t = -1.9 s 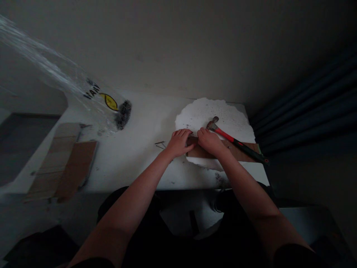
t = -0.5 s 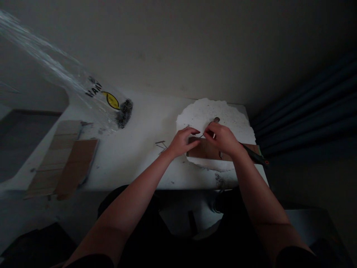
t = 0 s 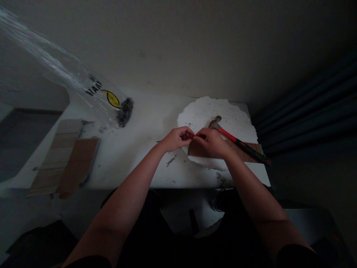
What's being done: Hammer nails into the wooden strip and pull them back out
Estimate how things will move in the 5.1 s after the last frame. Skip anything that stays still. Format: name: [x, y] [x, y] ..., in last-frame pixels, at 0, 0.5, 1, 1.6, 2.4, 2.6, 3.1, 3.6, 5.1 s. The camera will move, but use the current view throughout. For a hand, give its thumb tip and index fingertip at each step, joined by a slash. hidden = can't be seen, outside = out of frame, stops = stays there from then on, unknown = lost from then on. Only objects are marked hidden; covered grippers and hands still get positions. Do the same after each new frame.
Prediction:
thin metal nail: [194, 137] [176, 154] [176, 158] [176, 163] stops
thin metal nail: hidden hidden hidden hidden hidden hidden [201, 133] [195, 135] [179, 167]
left hand: [191, 140]/[193, 137] [172, 160]/[174, 160] [174, 162]/[176, 158] [175, 142]/[175, 139] [193, 146]/[193, 139] [193, 146]/[193, 139] [194, 145]/[193, 136] [191, 138]/[192, 137] [179, 162]/[179, 159]
right hand: [196, 137]/[196, 139] [203, 140]/[204, 140] [206, 138]/[205, 140] [200, 137]/[199, 138] [201, 138]/[199, 136] [201, 136]/[200, 135] [206, 130]/[204, 130] [199, 135]/[197, 135] [198, 138]/[196, 139]

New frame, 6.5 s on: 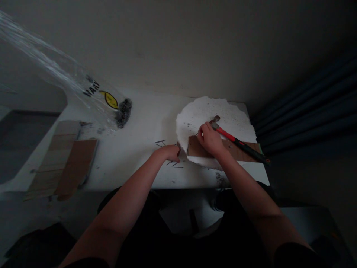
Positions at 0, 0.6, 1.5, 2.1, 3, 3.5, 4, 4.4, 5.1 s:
thin metal nail: [196, 134] [191, 137] [178, 159] hidden hidden hidden hidden hidden hidden
thin metal nail: hidden hidden hidden hidden [198, 134] [188, 139] [178, 154] hidden hidden
left hand: [179, 163]/[177, 158] [189, 141]/[189, 141] [178, 162]/[177, 165] [181, 163]/[179, 164] [179, 156]/[176, 158] [188, 144]/[188, 144] [176, 158]/[175, 159] [180, 161]/[180, 160] [180, 160]/[179, 159]
right hand: [200, 132]/[199, 132] [193, 138]/[195, 141] [196, 138]/[196, 140] [195, 138]/[194, 138] [198, 130]/[199, 133] [189, 136]/[191, 139] [195, 138]/[195, 139] stops

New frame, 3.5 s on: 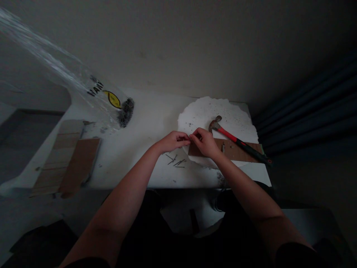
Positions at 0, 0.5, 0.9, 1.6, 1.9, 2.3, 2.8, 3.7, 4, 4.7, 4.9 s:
thin metal nail: [190, 138] [179, 153] hidden hidden hidden hidden hidden hidden hidden hidden hidden
thin metal nail: hidden hidden hidden hidden hidden hidden [194, 138] [213, 141] [209, 140] [197, 159] [190, 149]
left hand: [189, 144]/[190, 144] [177, 158]/[177, 158] [181, 160]/[181, 159] [181, 159]/[180, 158] [181, 159]/[180, 158] [180, 159]/[180, 158] [180, 158]/[180, 157] [212, 143]/[212, 142] [208, 142]/[210, 141] [197, 158]/[195, 160] [191, 151]/[192, 154]
right hand: [191, 135]/[193, 139] [196, 138]/[196, 138] [196, 139]/[196, 140] [195, 138]/[194, 139] [195, 137]/[195, 137] [195, 138]/[195, 138] [196, 135]/[196, 135] [234, 147]/[232, 148] [231, 153]/[227, 151] [231, 144]/[229, 146] [224, 144]/[225, 146]

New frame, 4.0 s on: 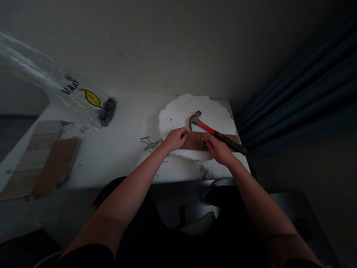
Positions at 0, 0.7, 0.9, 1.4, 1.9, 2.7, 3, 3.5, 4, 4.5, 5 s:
claw hammer with red and black handle: [215, 133] [215, 133] [215, 133] [215, 133] [215, 133] [215, 131] [219, 129] [224, 130] [205, 134] stops
thin metal nail: [188, 134] [170, 150] [166, 141] [160, 140] [173, 136] [187, 127] [188, 128] [171, 129] stops
left hand: [187, 136]/[190, 135] [170, 148]/[170, 151] [167, 144]/[169, 147] [163, 145]/[162, 143] [175, 142]/[176, 141] [189, 129]/[189, 127] [190, 130]/[190, 128] [173, 130]/[172, 128] stops
right hand: [207, 144]/[205, 144] [206, 136]/[206, 138] [199, 136]/[201, 138] [183, 137]/[184, 137] [174, 137]/[177, 138] [211, 131]/[212, 131] [215, 127]/[216, 128] [219, 125]/[219, 131] [201, 131]/[202, 136] [197, 131]/[199, 136] [198, 131]/[199, 136]

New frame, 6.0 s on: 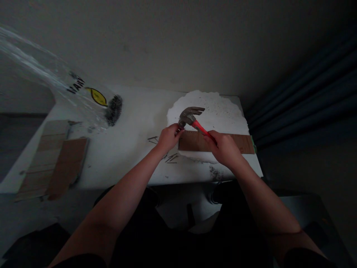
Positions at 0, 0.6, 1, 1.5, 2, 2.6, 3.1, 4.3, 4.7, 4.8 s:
claw hammer with red and black handle: [211, 138] [215, 133] [225, 127] [219, 132] [215, 135] stops
right hand: [206, 138]/[205, 141] [209, 131]/[212, 136] [218, 126]/[224, 134] [214, 132]/[215, 136] [211, 136]/[212, 138] stops

